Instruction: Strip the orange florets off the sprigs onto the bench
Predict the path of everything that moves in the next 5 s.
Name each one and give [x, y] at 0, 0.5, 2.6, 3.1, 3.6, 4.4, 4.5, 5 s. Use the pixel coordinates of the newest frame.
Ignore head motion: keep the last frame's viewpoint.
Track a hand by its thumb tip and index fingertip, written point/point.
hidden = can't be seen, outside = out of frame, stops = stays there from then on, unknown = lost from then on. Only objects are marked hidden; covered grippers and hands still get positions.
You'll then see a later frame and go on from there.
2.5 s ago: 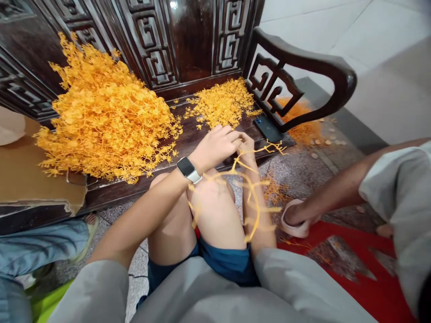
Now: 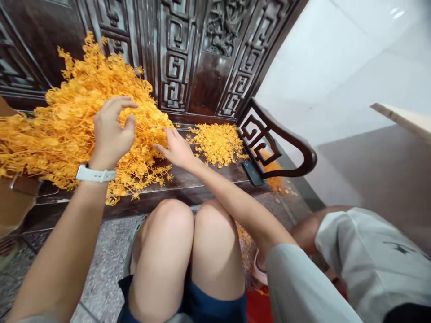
orange plastic sprig: hidden [159, 127] [285, 140] [282, 175] [276, 136] [210, 165] [208, 164] [208, 153]
left hand: [140, 115]/[142, 106] [152, 134]/[121, 102] [186, 128]/[182, 127] unknown
right hand: [157, 139]/[163, 130] [153, 139]/[162, 132] [316, 123]/[304, 139] [324, 142]/[301, 152] [299, 136]/[278, 127] [245, 144]/[239, 146] [239, 143]/[233, 143] [239, 144]/[225, 148]

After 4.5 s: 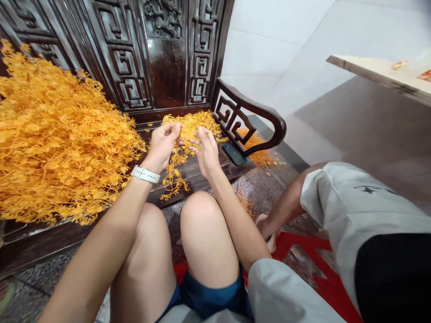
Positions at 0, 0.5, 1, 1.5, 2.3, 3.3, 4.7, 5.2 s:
orange plastic sprig: [176, 157] [174, 146] [178, 152] [173, 151] [165, 151] [161, 150] [158, 154] [170, 163]
left hand: [186, 120]/[182, 128] [190, 133]/[183, 140] [195, 135]/[186, 140] [189, 127]/[181, 133] [173, 118]/[168, 130] [173, 121]/[167, 129] [166, 122]/[165, 127] [184, 133]/[175, 137]
right hand: [197, 128]/[196, 130] [201, 129]/[193, 137] [197, 134]/[190, 138] [186, 133]/[187, 146] [184, 145]/[184, 149] [191, 171]/[175, 175] [199, 145]/[182, 152] [177, 156]/[177, 166]

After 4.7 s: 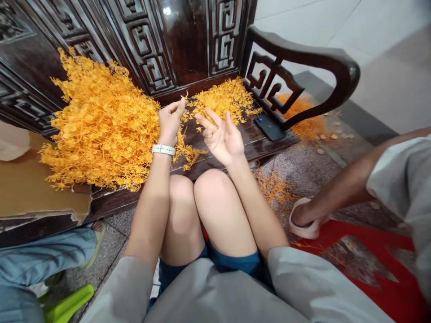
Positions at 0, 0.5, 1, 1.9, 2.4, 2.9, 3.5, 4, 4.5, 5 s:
orange plastic sprig: [182, 135] [192, 141] [190, 127] [191, 133] [185, 137] [197, 135] [182, 166] [196, 155] [206, 142] [200, 132]
left hand: [186, 100]/[186, 106] [205, 109]/[197, 115] [185, 96]/[188, 101] [199, 109]/[197, 103] [186, 109]/[186, 106] [208, 113]/[206, 108] [149, 82]/[153, 89] [208, 113]/[206, 126] [222, 130]/[213, 131] [215, 111]/[211, 118]
right hand: [219, 117]/[203, 128] [197, 133]/[199, 144] [205, 123]/[203, 121] [191, 135]/[198, 136] [193, 201]/[187, 202] [203, 123]/[205, 129] [189, 188]/[188, 192] [203, 141]/[199, 149] [241, 116]/[234, 119] [211, 125]/[211, 123]

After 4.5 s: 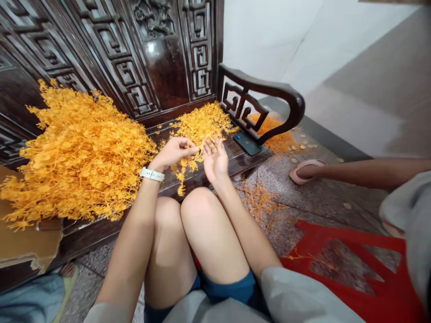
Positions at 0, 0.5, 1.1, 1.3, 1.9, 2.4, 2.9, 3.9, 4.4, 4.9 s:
orange plastic sprig: [188, 161] [181, 152] [182, 146] [180, 150] [176, 136] [181, 146] [182, 144] [190, 152] [169, 120] [168, 132]
left hand: [202, 150]/[194, 151] [194, 133]/[192, 139] [191, 132]/[189, 139] [187, 137]/[187, 141] [172, 137]/[175, 139] [188, 130]/[186, 140] [179, 134]/[182, 136] [198, 138]/[191, 146] [172, 113]/[175, 117] [174, 119]/[170, 126]
right hand: [218, 136]/[212, 139] [191, 145]/[192, 144] [190, 143]/[191, 146] [189, 149]/[192, 151] [209, 143]/[200, 144] [206, 137]/[203, 133] [189, 160]/[192, 171] [194, 149]/[195, 152] [180, 187]/[185, 196] [201, 127]/[204, 124]

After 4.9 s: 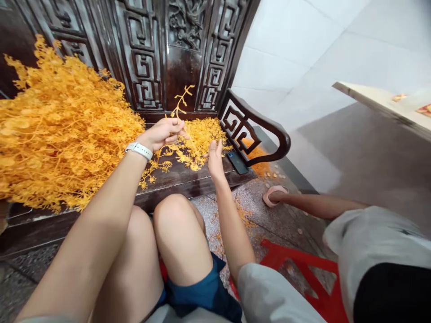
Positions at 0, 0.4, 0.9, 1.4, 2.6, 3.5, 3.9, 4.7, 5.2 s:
orange plastic sprig: [178, 135] [187, 143] [196, 144] hidden [191, 142] [183, 132] [198, 131] [190, 143] [180, 135]
left hand: [188, 125]/[182, 130] [195, 130]/[191, 135] unknown
right hand: [211, 139]/[209, 136] [202, 149]/[199, 140] [199, 149]/[199, 160] [194, 176]/[194, 185] [211, 156]/[207, 159] [205, 154]/[205, 150] [205, 145]/[207, 145] [218, 149]/[215, 154] [191, 169]/[187, 175]

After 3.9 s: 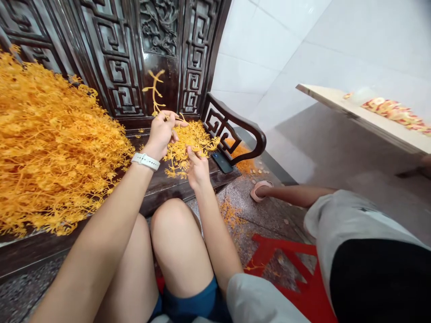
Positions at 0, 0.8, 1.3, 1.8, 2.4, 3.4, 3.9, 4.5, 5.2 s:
orange plastic sprig: [176, 133] [170, 145] [161, 138] [150, 128] [175, 139] [145, 121] [147, 123] [152, 125] [152, 131]
left hand: [175, 113]/[176, 116] [171, 122]/[170, 120] [158, 122]/[159, 118] [139, 118]/[139, 116] [187, 132]/[184, 135] [144, 112]/[148, 113] [152, 108]/[151, 113] [161, 111]/[156, 117] [167, 119]/[164, 123]
right hand: [185, 147]/[187, 146] [198, 149]/[195, 154] [170, 171]/[167, 177] [195, 154]/[195, 154] [173, 164]/[179, 152] unknown

